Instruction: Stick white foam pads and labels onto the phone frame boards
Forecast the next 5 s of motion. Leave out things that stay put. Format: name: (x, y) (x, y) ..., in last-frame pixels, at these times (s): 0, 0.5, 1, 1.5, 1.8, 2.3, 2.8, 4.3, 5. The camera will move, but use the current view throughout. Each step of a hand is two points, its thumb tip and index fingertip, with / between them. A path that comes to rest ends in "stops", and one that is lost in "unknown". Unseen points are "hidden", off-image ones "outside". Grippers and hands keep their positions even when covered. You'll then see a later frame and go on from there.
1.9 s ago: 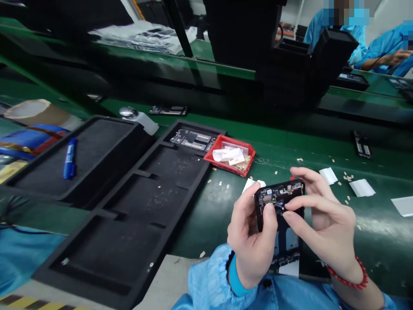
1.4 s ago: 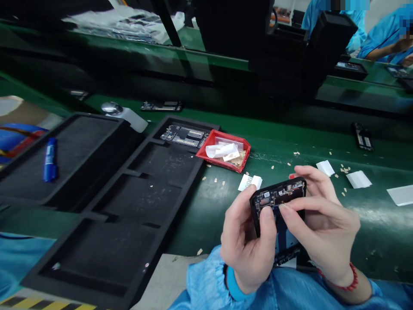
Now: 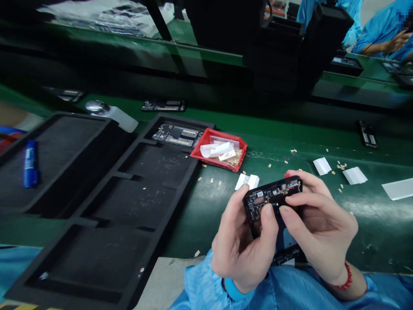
black phone frame board: hidden hidden (308, 223) (298, 227) (290, 238) (285, 238) (287, 209) (299, 193) (301, 192)
left hand: (265, 202)/(248, 185) (266, 200)/(246, 168) (289, 200)/(289, 196) (281, 194)/(285, 193) (280, 201)/(289, 199) (277, 204)/(283, 197) (267, 189)/(269, 180) (282, 208)/(280, 180) (282, 212)/(285, 181)
right hand: (278, 207)/(284, 207) (277, 180)/(284, 179) (299, 162)/(300, 157) (297, 168)/(295, 165) (294, 200)/(287, 203) (295, 194)/(283, 202) (288, 204)/(289, 207) (285, 212)/(294, 219) (280, 214)/(289, 218)

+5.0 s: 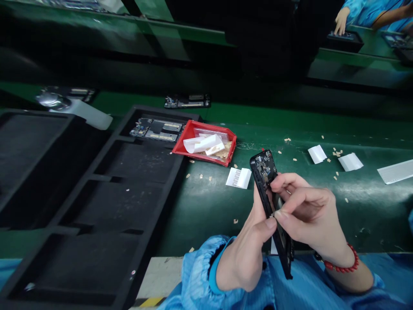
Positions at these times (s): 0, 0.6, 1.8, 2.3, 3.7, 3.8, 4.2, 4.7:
black phone frame board: hidden hidden hidden (303, 140) (323, 101) stops
black phone frame board: (188, 101) (188, 101) (188, 101) (188, 101) (245, 166) (248, 171) (237, 179) (229, 204)
left hand: (270, 212)/(274, 176) (265, 219)/(264, 174) (234, 198)/(249, 190) (257, 157)/(244, 144) (234, 165)/(225, 151) (236, 168)/(225, 156) (241, 176)/(250, 168) (233, 180)/(248, 175)
right hand: (268, 214)/(276, 220) (268, 223)/(266, 224) (285, 210)/(296, 166) (288, 142)/(286, 136) (254, 172)/(260, 154) (254, 166)/(256, 157) (254, 171)/(245, 168) (246, 171)/(245, 169)

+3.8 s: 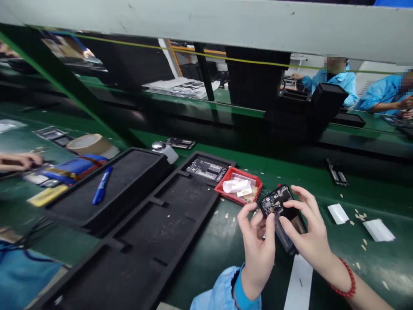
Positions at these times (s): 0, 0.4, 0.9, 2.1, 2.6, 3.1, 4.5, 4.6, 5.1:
black phone frame board: (284, 219) (284, 215) (282, 231) (254, 222) (298, 309) outside (317, 300) stops
left hand: (269, 214)/(260, 202) (274, 222)/(279, 217) (268, 224)/(278, 223) (230, 228)/(222, 213) (285, 283)/(274, 261) outside (308, 277)/(297, 258) (307, 275)/(295, 256) (302, 264)/(291, 239)
right hand: (282, 216)/(284, 207) (282, 220)/(276, 215) (277, 218)/(276, 217) unknown

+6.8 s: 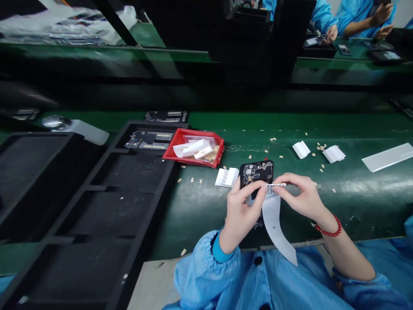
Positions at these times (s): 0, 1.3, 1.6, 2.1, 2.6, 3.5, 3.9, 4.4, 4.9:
black phone frame board: (257, 195) (261, 194) (260, 194) (243, 213) (252, 218) (266, 216) (264, 216) (258, 210) (246, 201)
long white label backing strip: (275, 224) (273, 226) (275, 224) (287, 222) stops
left hand: (264, 187)/(268, 186) (266, 188)/(271, 190) (268, 184)/(270, 182) (247, 194)/(254, 171) (253, 194)/(243, 164) (263, 218)/(267, 167) (260, 211)/(264, 168) (252, 208)/(265, 174) (247, 223)/(254, 179)
right hand: (274, 187)/(273, 190) (282, 189)/(278, 194) (286, 189)/(286, 192) (254, 170)/(248, 173) (257, 172)/(258, 180) (380, 158)/(376, 154) (365, 160)/(357, 171) (275, 202)/(279, 211) (255, 229)/(251, 236)

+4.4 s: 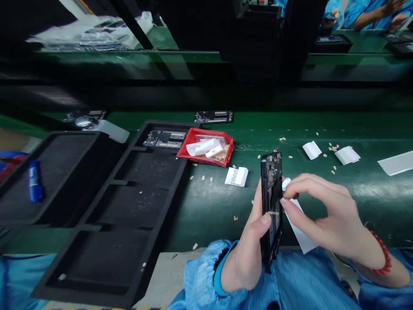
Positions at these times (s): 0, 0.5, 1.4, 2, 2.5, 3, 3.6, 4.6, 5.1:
black phone frame board: (272, 212) (262, 203) (266, 200) (278, 145) (320, 105) stops
black phone frame board: (214, 117) (214, 117) (214, 117) (214, 117) (214, 117) (252, 78) (263, 159) (235, 162) (226, 173)
left hand: (264, 209)/(277, 175) (260, 224)/(266, 180) (268, 237)/(268, 181) (250, 150)/(236, 139) unknown
right hand: (288, 204)/(292, 214) (268, 230)/(265, 237) (264, 229)/(264, 234) (275, 149)/(274, 147) (251, 114)/(255, 103) (244, 112)/(247, 105) (257, 164)/(253, 162) (247, 167)/(236, 164) (248, 160)/(247, 165)

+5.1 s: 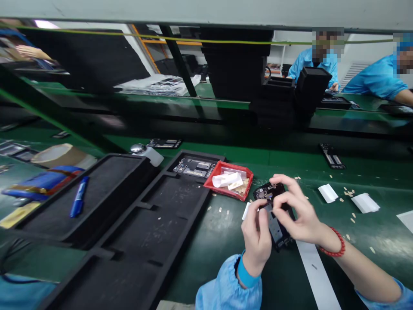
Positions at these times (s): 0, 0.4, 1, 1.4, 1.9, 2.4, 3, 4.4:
black phone frame board: (276, 215) (256, 210) (270, 225) (273, 228) (279, 231) (282, 230) (283, 232) (245, 233)
left hand: (259, 208)/(261, 204) (231, 197)/(225, 186) (253, 206)/(246, 197) (262, 220)/(249, 205) (267, 224)/(254, 208) (273, 224)/(253, 207) (276, 222)/(257, 207) (242, 207)/(233, 195)
right hand: (279, 200)/(278, 205) (231, 168)/(236, 170) (281, 207)/(281, 210) (279, 218)/(276, 224) (283, 220)/(283, 228) (283, 222)/(285, 228) (285, 224)/(285, 229) (304, 216)/(300, 199)

